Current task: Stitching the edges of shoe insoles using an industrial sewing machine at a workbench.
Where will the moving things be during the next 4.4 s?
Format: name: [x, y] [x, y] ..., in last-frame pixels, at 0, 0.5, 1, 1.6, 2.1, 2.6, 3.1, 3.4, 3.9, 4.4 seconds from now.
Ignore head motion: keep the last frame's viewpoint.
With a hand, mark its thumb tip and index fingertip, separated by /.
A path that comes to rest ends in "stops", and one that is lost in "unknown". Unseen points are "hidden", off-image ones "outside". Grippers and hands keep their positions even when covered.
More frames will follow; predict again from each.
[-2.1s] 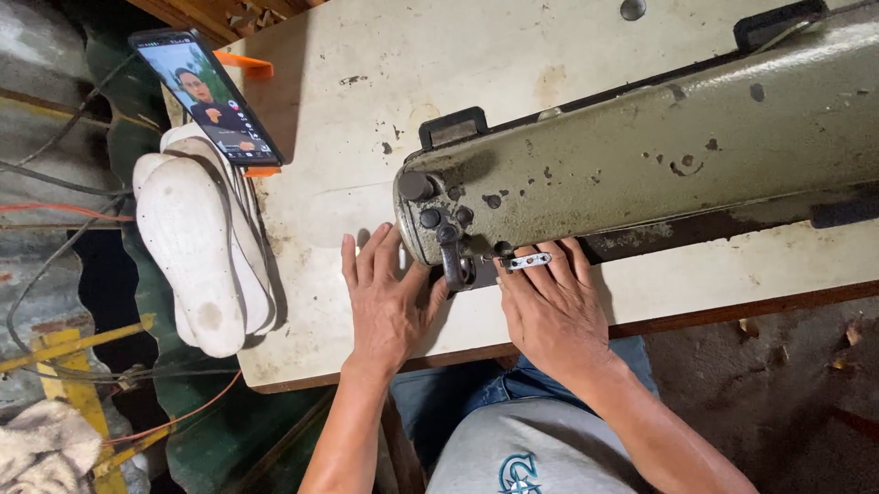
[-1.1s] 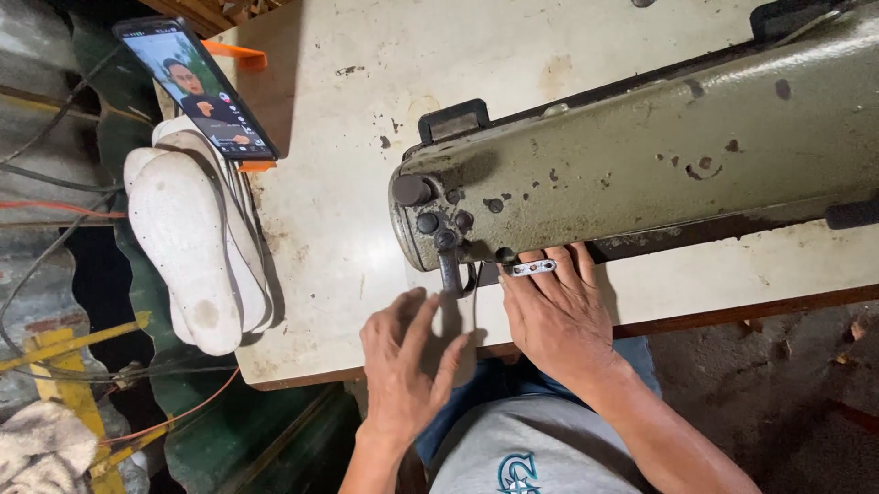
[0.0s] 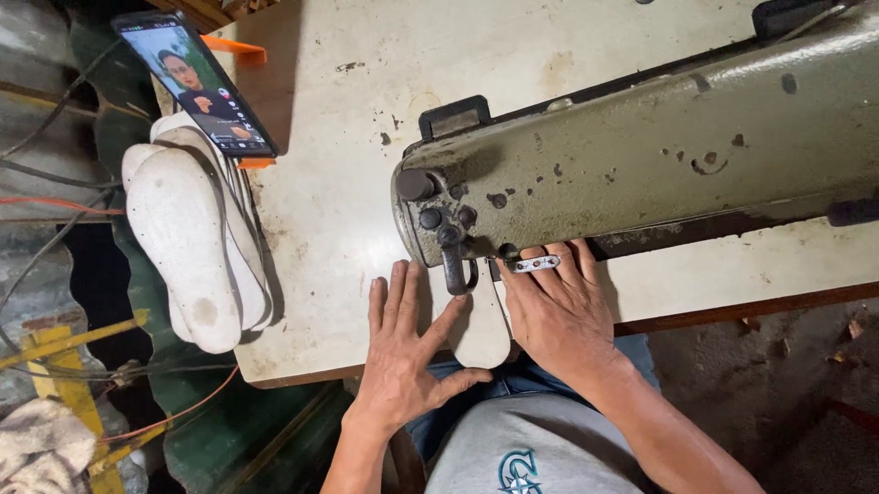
white shoe insole: [466, 265] [463, 255] [460, 243] [456, 229] [454, 219] [451, 206] [447, 194] [447, 188] [444, 176] [442, 164]
left hand: [488, 377]/[465, 291] [486, 365]/[465, 287] [482, 352]/[458, 285] [478, 332]/[457, 263] [475, 321]/[452, 262] [467, 309]/[446, 262] [463, 297]/[440, 254] [461, 292]/[435, 216] [450, 278]/[429, 203] [447, 267]/[428, 191]

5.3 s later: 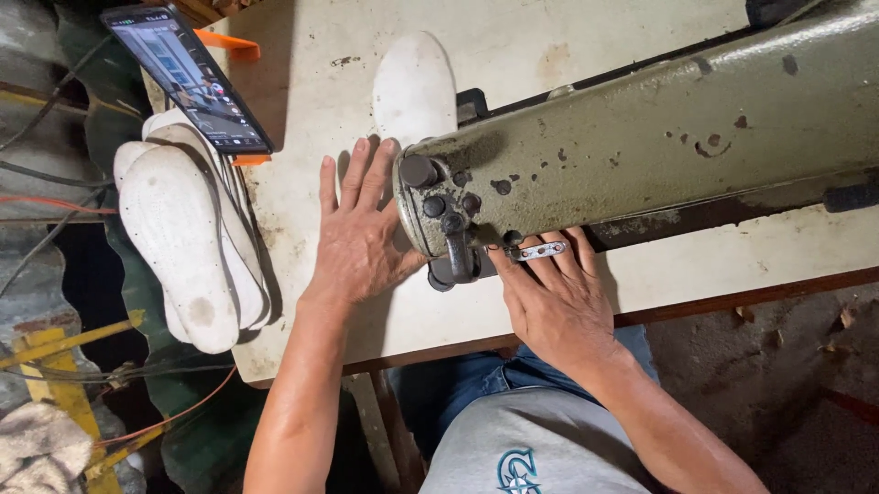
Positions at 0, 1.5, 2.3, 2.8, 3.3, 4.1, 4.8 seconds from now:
white shoe insole: [430, 141] [385, 205] [409, 263] [458, 298] [467, 282] [466, 273] [463, 259]
left hand: [439, 249]/[422, 176] [423, 252]/[399, 203] [451, 276]/[419, 252] [474, 308]/[451, 275] [508, 382]/[475, 297] [491, 374]/[466, 303] [476, 359]/[457, 303]

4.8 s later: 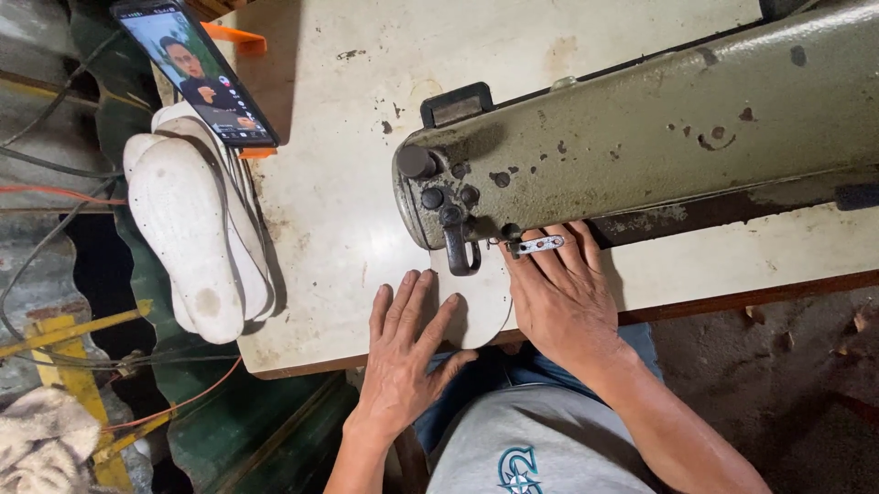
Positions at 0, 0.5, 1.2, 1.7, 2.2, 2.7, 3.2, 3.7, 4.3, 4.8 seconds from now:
white shoe insole: [463, 251] [461, 237] [455, 217] [452, 204] [448, 189] [445, 173] [441, 164] [430, 166] [405, 185] [392, 203]
left hand: [475, 352]/[456, 295] [467, 341]/[452, 294] [483, 319]/[462, 280] [477, 304]/[457, 275] [472, 292]/[452, 256] [472, 282]/[442, 252] [447, 284]/[431, 240] [454, 271]/[442, 214] [468, 258]/[432, 225] [467, 257]/[439, 221]

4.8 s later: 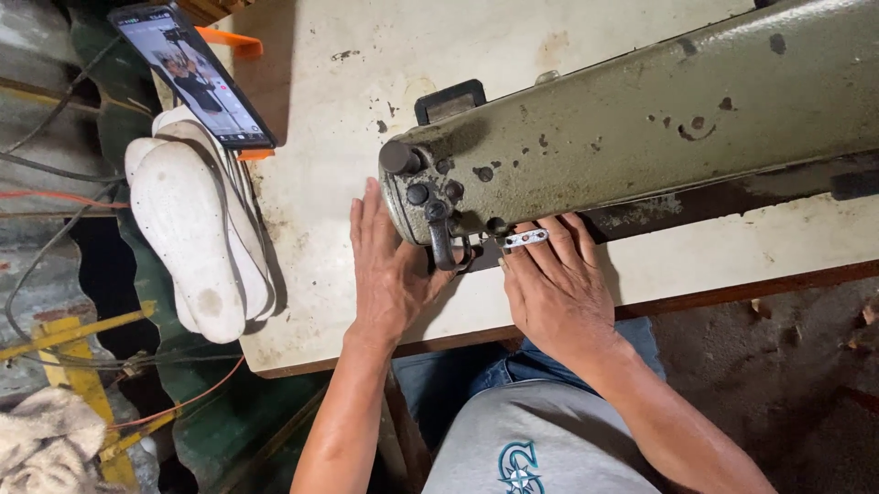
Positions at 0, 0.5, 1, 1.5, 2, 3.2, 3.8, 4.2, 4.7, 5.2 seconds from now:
white shoe insole: [389, 203] [382, 232] [407, 270] [438, 281] [461, 263] [460, 230] [456, 212] [454, 203] [449, 190] [444, 173]
left hand: [464, 255]/[436, 220] [458, 260]/[437, 232] [466, 280]/[444, 267] [460, 290]/[429, 256] [462, 314]/[448, 271] [464, 302]/[446, 251] [459, 286]/[442, 240] [453, 278]/[441, 228] [449, 268]/[437, 215] [445, 255]/[432, 201]

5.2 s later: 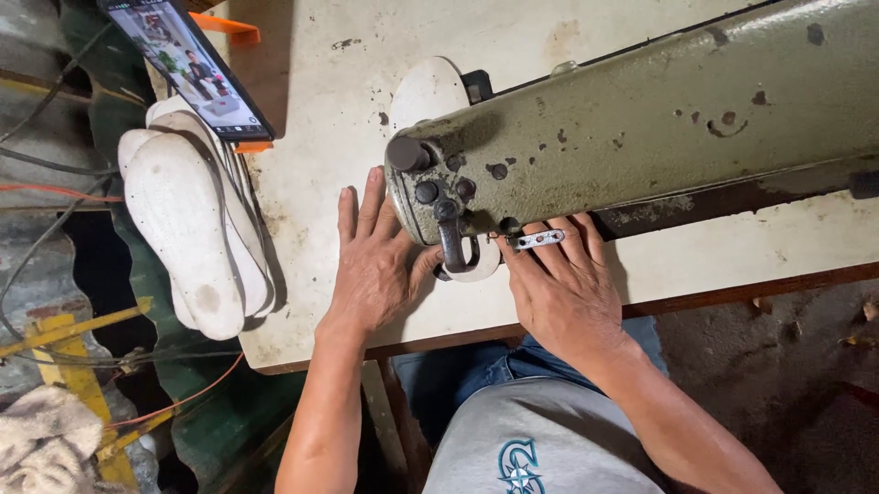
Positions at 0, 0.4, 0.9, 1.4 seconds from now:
white shoe insole: [448, 169] [444, 158] [442, 142] [438, 126]
left hand: [448, 253]/[435, 197] [442, 240]/[431, 185] [434, 224]/[428, 171] [424, 218]/[419, 146]

